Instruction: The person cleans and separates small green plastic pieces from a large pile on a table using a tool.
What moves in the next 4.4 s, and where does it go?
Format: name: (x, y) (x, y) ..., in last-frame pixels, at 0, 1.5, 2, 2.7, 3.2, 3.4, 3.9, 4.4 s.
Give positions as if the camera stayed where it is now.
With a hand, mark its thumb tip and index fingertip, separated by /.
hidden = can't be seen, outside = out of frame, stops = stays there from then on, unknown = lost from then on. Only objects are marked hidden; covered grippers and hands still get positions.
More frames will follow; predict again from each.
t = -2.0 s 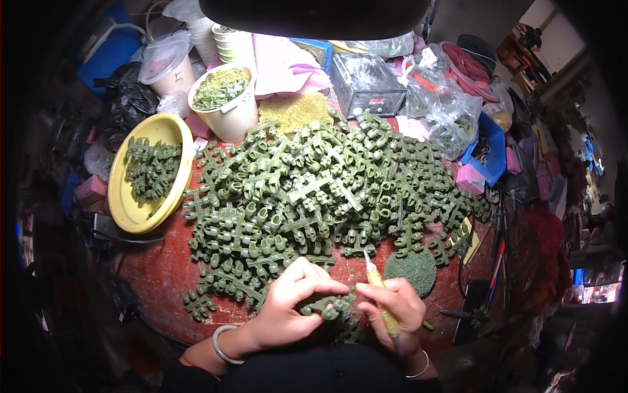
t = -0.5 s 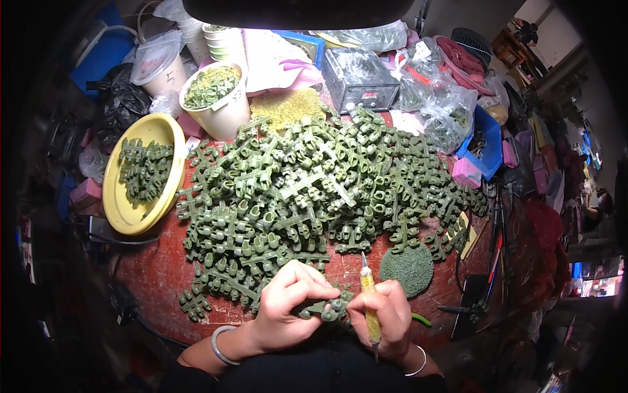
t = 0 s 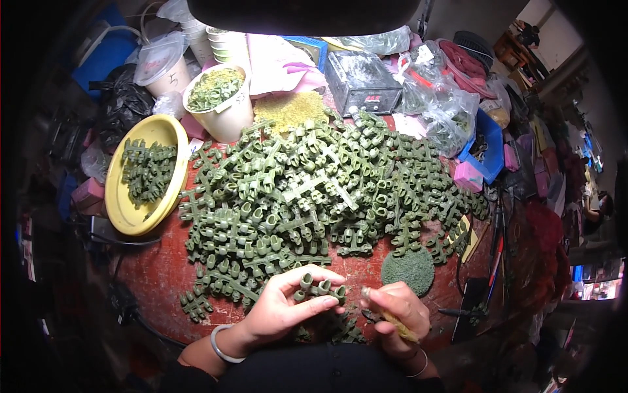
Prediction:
green plastic branched piece: (321, 290) (320, 291) (324, 296) (321, 294) (323, 295) (322, 298) (321, 297) (324, 305)
yellow-handled craft knife: (391, 319) (390, 316) (391, 317) (389, 324) (387, 324) (406, 309) (398, 316) (396, 309)
left hand: (331, 298)/(338, 281) (334, 304)/(339, 282) (329, 308)/(337, 292) (332, 308)/(341, 288) (332, 307)/(342, 289) (335, 310)/(343, 294) (334, 312)/(344, 295) (332, 323)/(348, 304)
right hand: (367, 330)/(371, 294) (365, 319)/(369, 298) (360, 321)/(364, 305) (359, 324)/(364, 306) (354, 325)/(356, 310) (377, 316)/(375, 303) (362, 316)/(368, 304) (369, 322)/(366, 310)

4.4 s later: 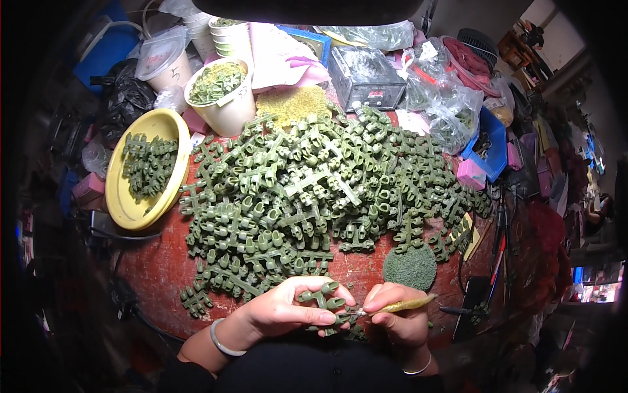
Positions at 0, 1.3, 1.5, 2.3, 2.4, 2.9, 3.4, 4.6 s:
green plastic branched piece: (326, 302) (323, 291) (326, 292) (324, 288) (314, 288) (313, 289) (327, 294) (330, 287)
yellow-handled craft knife: (398, 307) (396, 317) (385, 322) (427, 321) (463, 295) (511, 234) (473, 303) (416, 310)
black soldering iron: (501, 216) (501, 216) (501, 216) (501, 216) (501, 216) (516, 214) (459, 277) (391, 288)
left hand: (333, 320)/(350, 301) (338, 305)/(343, 281) (337, 304)/(342, 286) (335, 297)/(343, 277) (328, 299)/(336, 279) (320, 296)/(333, 281) (309, 281)/(346, 274) (324, 298)/(343, 264)
right hand: (371, 319)/(368, 307) (363, 317)/(369, 301) (356, 317)/(360, 301) (406, 308)/(401, 287) (458, 268)/(447, 256) (507, 221)/(513, 223) (459, 287)/(468, 279) (391, 298)/(404, 286)

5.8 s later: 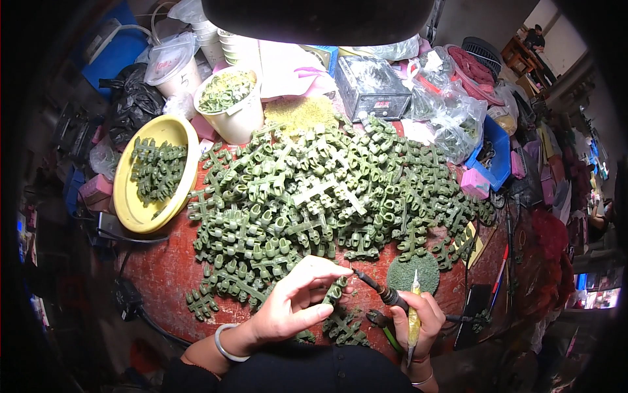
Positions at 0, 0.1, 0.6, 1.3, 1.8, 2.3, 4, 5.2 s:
yellow-handled craft knife: (413, 316) (413, 316) (413, 316) (414, 317) (416, 316) (451, 327) hidden (456, 323)
black soldering iron: (388, 294) (388, 294) (387, 294) (388, 294) (391, 294) (430, 295) hidden (435, 296)
right hand: (390, 305)/(402, 294) (390, 305)/(402, 294) (389, 304)/(402, 292) (389, 304)/(402, 293) (391, 304)/(404, 293) (432, 311)/(447, 300) unknown

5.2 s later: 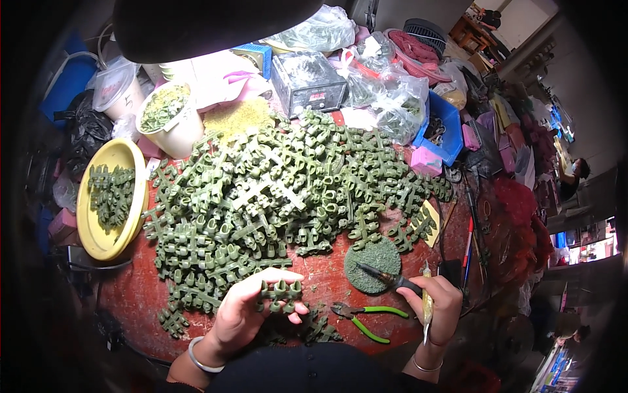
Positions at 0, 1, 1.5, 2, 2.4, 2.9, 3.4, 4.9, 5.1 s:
yellow-handled craft knife: (427, 303) (388, 307) (384, 305) (384, 304) (385, 304) (464, 286) (467, 210) (361, 302) (358, 307)
black soldering iron: (394, 280) (356, 285) (352, 285) (351, 285) (353, 283) (462, 236) (464, 187) (459, 198) (459, 198)
left hand: (256, 279)/(296, 277) (282, 301)/(295, 267) unknown
right hand: (402, 292)/(415, 282) (357, 295)/(372, 280) (355, 295)/(368, 280) (354, 295)/(369, 280) (355, 294)/(370, 279) (452, 257)/(465, 248) (464, 202)/(470, 194) (329, 312)/(332, 295) (331, 314)/(332, 298)

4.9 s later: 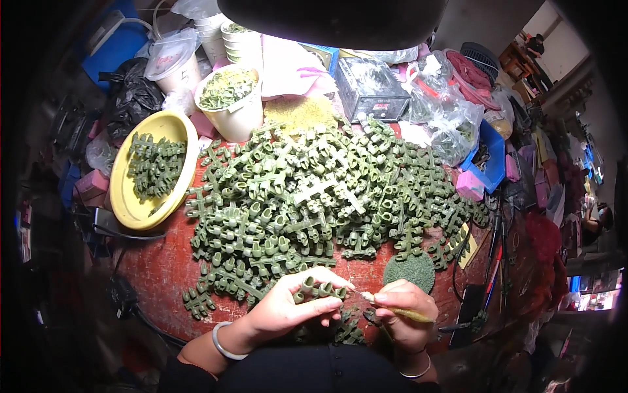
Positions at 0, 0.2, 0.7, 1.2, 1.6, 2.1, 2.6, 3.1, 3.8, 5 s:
green plastic branched piece: (321, 291) (321, 292) (323, 291) (324, 294) (324, 293) (325, 294) (326, 293) (325, 288) (334, 295) (336, 285)
yellow-handled craft knife: (400, 310) (396, 314) (395, 314) (392, 314) (390, 322) (394, 314) (409, 309) (507, 255) (480, 288) (414, 302)
black soldering iron: (496, 226) (496, 226) (496, 226) (496, 226) (496, 226) (496, 226) (496, 226) (496, 226) (458, 280) (388, 287)
left hand: (335, 302)/(346, 289) (337, 302)/(348, 290) (335, 303)/(348, 289) (337, 303)/(352, 290) (336, 302)/(351, 287) (338, 305)/(352, 290) (338, 302)/(353, 287) (332, 296)/(347, 276) (320, 284)/(350, 274) (324, 292)/(345, 263)
right hand: (367, 316)/(375, 300) (369, 318)/(375, 303) (370, 319)/(377, 301) (367, 320)/(373, 300) (363, 328)/(367, 309) (369, 322)/(372, 304) (383, 311)/(389, 295) (506, 241)/(509, 241) (462, 286)/(472, 274) (391, 299)/(402, 286)

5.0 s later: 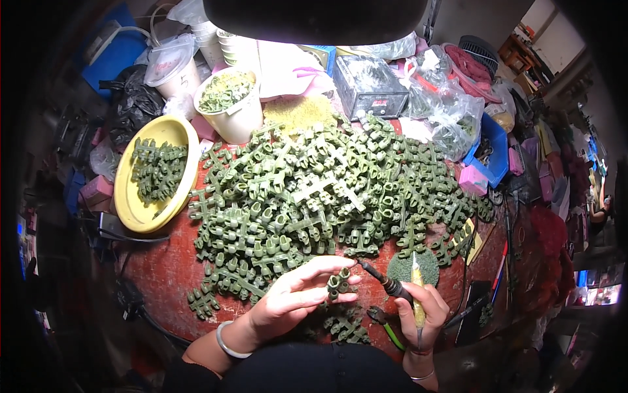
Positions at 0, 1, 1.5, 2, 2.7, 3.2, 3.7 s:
green plastic branched piece: (338, 284) (338, 284) (337, 283) (325, 282) (345, 283) (338, 292) (341, 290)
yellow-handled craft knife: (418, 300) (417, 299) (456, 298) (508, 230) (393, 309) stops
black soldering iron: (391, 285) (389, 285) (439, 287) (504, 208) (497, 220) stops
left hand: (324, 291)/(347, 261) (326, 294)/(349, 264) (331, 299)/(349, 261) (330, 297)/(339, 264) (341, 292)/(350, 265) (341, 297)/(346, 271) (340, 296)/(339, 277)
right hand: (394, 297)/(405, 284) (394, 298)/(404, 284) (437, 297)/(447, 285) (504, 223)/(509, 214) (365, 311)/(370, 292) (357, 315)/(360, 298) (363, 317)/(364, 298)

